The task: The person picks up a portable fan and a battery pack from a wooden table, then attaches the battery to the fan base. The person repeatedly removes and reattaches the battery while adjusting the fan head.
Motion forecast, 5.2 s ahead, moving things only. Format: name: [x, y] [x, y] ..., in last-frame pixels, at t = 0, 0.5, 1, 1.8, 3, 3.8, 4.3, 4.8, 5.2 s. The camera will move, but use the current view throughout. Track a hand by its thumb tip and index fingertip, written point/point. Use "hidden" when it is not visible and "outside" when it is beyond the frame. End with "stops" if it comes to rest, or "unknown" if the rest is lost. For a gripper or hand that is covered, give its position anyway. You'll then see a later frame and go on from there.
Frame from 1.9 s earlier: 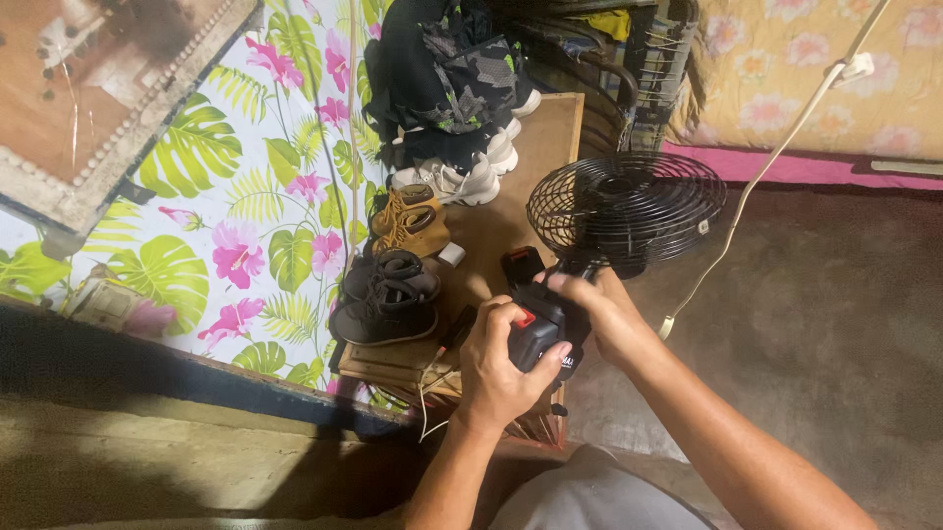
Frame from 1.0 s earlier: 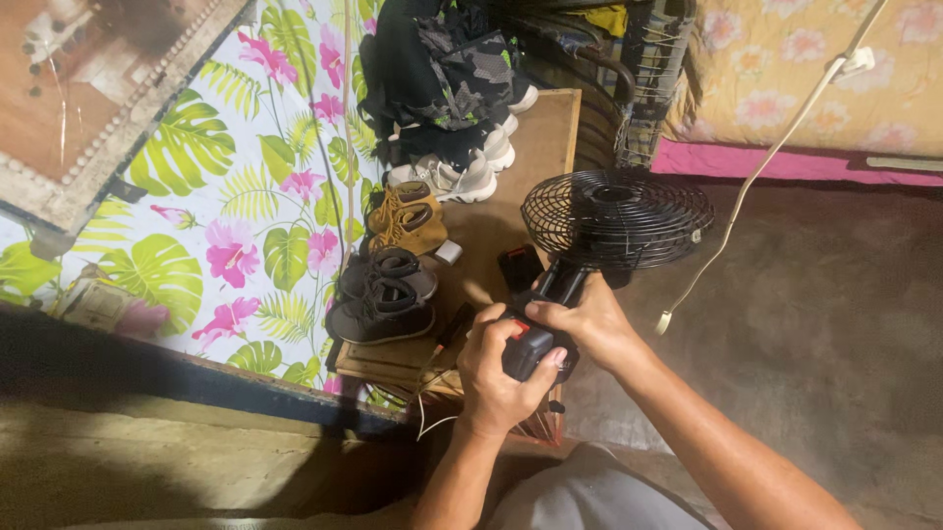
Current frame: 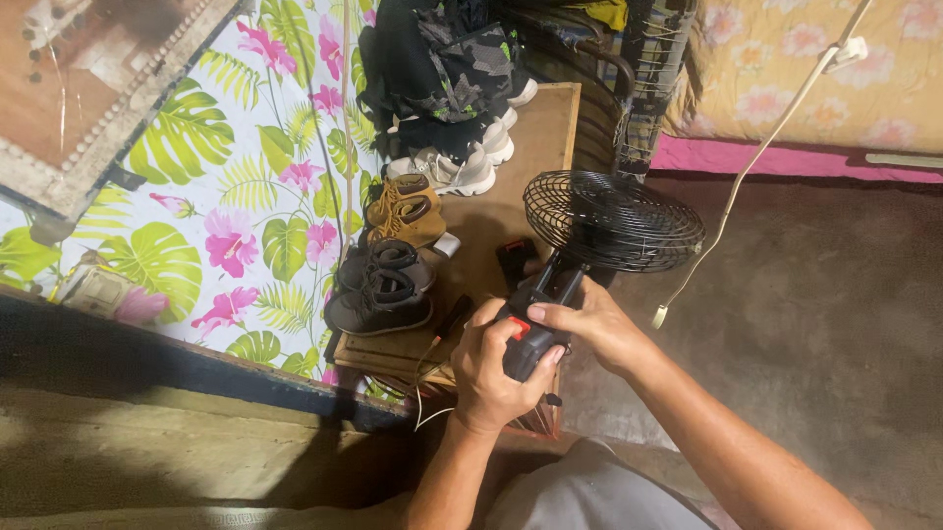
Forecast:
black portable fan: [603, 236] [584, 233] [575, 235] [580, 228] [578, 230] [577, 239] [605, 200] [577, 152] [586, 159]
black battery pack with red button: [528, 343] [516, 345] [508, 346] [507, 342] [502, 340] [479, 351] [427, 285] [455, 241] [475, 219]
left hand: [558, 348]/[516, 321] [544, 347]/[503, 321] [537, 347]/[498, 323] [538, 343]/[502, 322] [531, 344]/[494, 323] [510, 348]/[469, 330] [412, 281]/[377, 263] [444, 245]/[420, 217] [484, 224]/[461, 208]
right hand: [538, 311]/[537, 276] [520, 312]/[516, 294] [513, 313]/[510, 293] [517, 310]/[512, 287] [514, 305]/[513, 289] [517, 309]/[518, 292] [536, 290]/[533, 268] [526, 243]/[523, 218] [530, 241]/[534, 221]

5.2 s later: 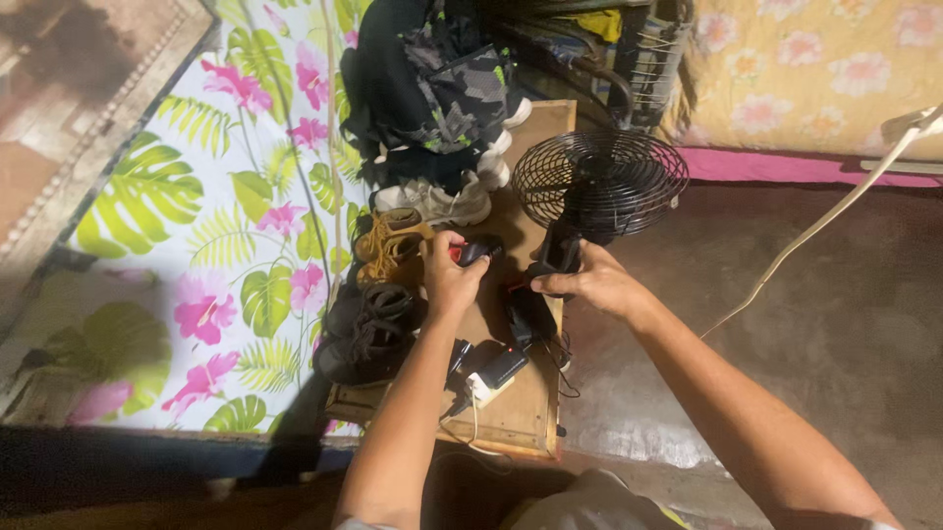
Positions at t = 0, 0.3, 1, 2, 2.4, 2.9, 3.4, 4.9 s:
black portable fan: [595, 194] [602, 199] [575, 180] [509, 198] [535, 193] [530, 187] [504, 189] [502, 179]
left hand: [484, 258]/[459, 242] [496, 251]/[474, 233] [484, 276]/[465, 256] [448, 222]/[452, 200] [481, 225]/[465, 194] [499, 238]/[465, 195] [476, 236]/[451, 191] [468, 257]/[447, 226]
right hand: [538, 285]/[540, 259] [548, 295]/[547, 261] [527, 269]/[533, 223] [531, 304]/[515, 236] [543, 306]/[529, 273] [587, 245]/[578, 184] [548, 210]/[558, 165] [532, 194]/[537, 155]

